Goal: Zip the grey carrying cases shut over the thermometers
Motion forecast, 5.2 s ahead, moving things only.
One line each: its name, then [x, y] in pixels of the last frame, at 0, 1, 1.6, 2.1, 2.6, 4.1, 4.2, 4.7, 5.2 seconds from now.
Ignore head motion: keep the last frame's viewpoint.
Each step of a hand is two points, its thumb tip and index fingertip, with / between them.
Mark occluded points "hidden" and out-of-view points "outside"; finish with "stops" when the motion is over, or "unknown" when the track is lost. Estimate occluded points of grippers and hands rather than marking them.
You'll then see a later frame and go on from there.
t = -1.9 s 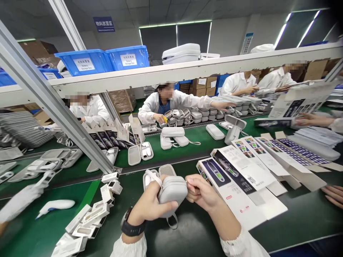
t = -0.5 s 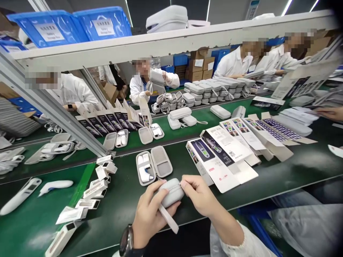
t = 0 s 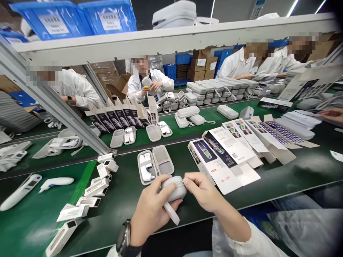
grey zip case with wrist strap: [173, 190] [193, 192] [195, 196] [180, 189] [170, 197] [195, 196] [192, 190] [164, 154] [178, 125]
left hand: [175, 198]/[175, 187] [198, 201]/[191, 189] [202, 203]/[199, 198] [181, 199]/[178, 191] [169, 211]/[152, 173] [185, 199]/[191, 182] [186, 195]/[189, 179] [173, 156]/[162, 143] [182, 131]/[178, 117]
right hand: [182, 177]/[194, 190] [201, 184]/[216, 200] [208, 183]/[217, 196] [191, 183]/[200, 195] [192, 200]/[201, 218] [201, 202]/[205, 212] [198, 203]/[203, 213] [216, 164]/[223, 171] [202, 130]/[206, 135]

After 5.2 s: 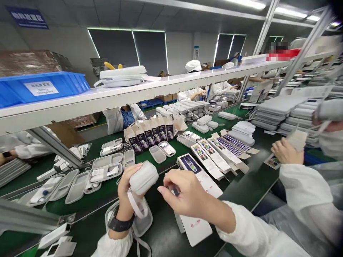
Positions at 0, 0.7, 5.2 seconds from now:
grey zip case with wrist strap: [143, 178] [143, 193] hidden
left hand: [149, 182]/[141, 170] [148, 195]/[152, 181] unknown
right hand: [163, 189]/[168, 191] [167, 197]/[168, 208] [132, 246]/[131, 239]

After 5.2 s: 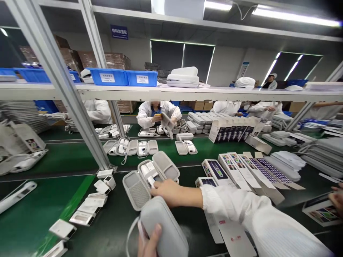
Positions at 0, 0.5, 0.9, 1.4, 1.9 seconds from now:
grey zip case with wrist strap: hidden [167, 214] [170, 210] [172, 204] [156, 217]
right hand: [158, 198]/[157, 194] [182, 212]/[181, 206] [182, 209]/[181, 211] [187, 199]/[179, 190] [179, 213]/[181, 213]

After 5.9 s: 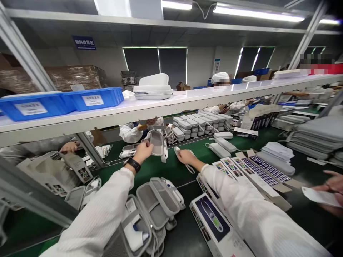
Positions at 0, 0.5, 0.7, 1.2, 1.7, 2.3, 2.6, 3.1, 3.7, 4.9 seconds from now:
grey zip case with wrist strap: [157, 144] hidden hidden hidden hidden hidden hidden hidden hidden outside
grey zip case with wrist strap: [180, 153] [168, 192] [171, 192] stops
left hand: [153, 144]/[151, 145] outside/[89, 250] outside outside outside outside outside outside outside outside
right hand: [178, 156]/[179, 156] [178, 204]/[179, 205] [175, 253]/[167, 229] outside outside outside outside outside outside [178, 200]/[173, 185]

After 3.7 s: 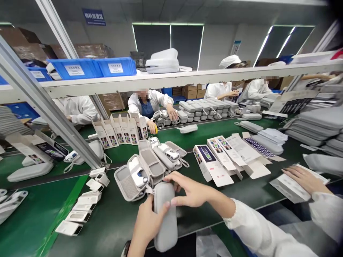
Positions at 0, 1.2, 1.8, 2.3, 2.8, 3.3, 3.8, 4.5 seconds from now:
grey zip case with wrist strap: [165, 216] [195, 148] stops
grey zip case with wrist strap: [170, 152] [170, 151] [154, 184] [149, 226] outside outside [144, 252] [136, 235]
left hand: [169, 203]/[163, 197] [166, 214]/[168, 214] [146, 192]/[154, 176] unknown
right hand: [170, 204]/[162, 183] [175, 158]/[172, 149] [181, 192]/[176, 175] [172, 204]/[161, 201] outside [167, 237]/[175, 240] outside [172, 247]/outside

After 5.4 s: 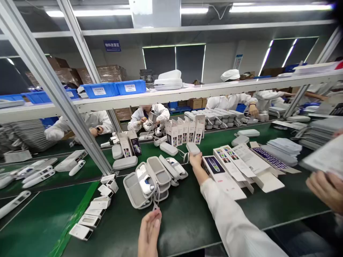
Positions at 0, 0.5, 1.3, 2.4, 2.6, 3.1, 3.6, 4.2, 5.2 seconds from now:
grey zip case with wrist strap: [139, 186] [139, 186] [139, 186] [139, 186] [139, 186] [139, 186] [140, 185] [147, 183] hidden
grey zip case with wrist strap: [183, 172] [194, 151] [194, 151] [194, 151] [194, 151] [194, 151] hidden hidden hidden
grey zip case with wrist strap: [171, 167] [180, 158] [144, 214] [167, 232] [176, 232] [182, 168] [186, 151] stops
left hand: [155, 220]/[155, 214] [162, 214]/[165, 210] [134, 209]/[142, 199] outside/[168, 236] outside/[173, 233] [163, 206]/[160, 202] [156, 222]/[153, 214] [136, 201]/[147, 192] unknown

